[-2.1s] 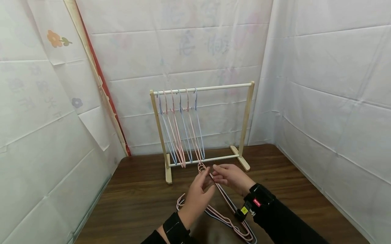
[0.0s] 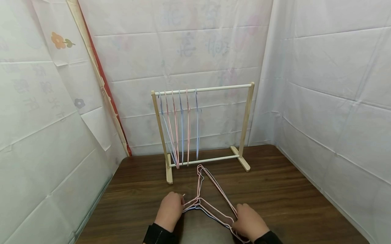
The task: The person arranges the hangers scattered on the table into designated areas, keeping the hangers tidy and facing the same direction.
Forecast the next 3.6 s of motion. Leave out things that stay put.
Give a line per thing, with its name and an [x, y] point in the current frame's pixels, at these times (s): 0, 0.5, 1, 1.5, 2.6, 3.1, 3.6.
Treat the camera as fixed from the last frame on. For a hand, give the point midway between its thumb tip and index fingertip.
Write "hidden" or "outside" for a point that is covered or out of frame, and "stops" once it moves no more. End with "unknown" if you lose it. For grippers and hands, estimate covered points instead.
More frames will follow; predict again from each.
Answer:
pink wire hanger: [213, 195] [215, 190] [223, 181] [227, 178] [223, 157] [221, 151] hidden
left hand: [178, 207] [182, 201] [193, 190] [204, 190] [227, 192] [226, 183] unknown
right hand: [231, 223] [238, 218] [245, 216] [245, 214] [221, 188] [218, 180] unknown

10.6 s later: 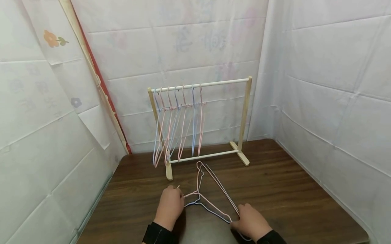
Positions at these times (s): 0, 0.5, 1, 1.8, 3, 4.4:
pink wire hanger: [212, 193] [212, 185] [217, 187] [236, 174] [224, 151] hidden
left hand: [178, 199] [179, 189] [190, 190] [222, 201] [222, 186] unknown
right hand: [230, 222] [231, 214] [240, 218] [236, 206] [219, 184] unknown

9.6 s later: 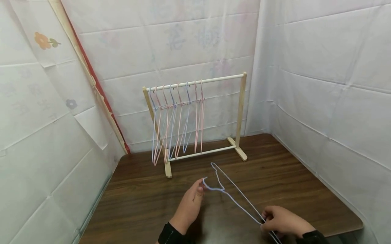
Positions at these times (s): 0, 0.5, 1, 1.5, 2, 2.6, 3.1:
light blue wire hanger: [234, 194] [237, 173] [228, 160] [226, 144] [222, 128] [218, 115] hidden
left hand: [197, 182] [219, 195] [228, 191] [225, 173] [223, 158] [221, 141] unknown
right hand: [258, 225] [240, 203] [225, 189] [221, 172] [218, 156] [215, 141] unknown

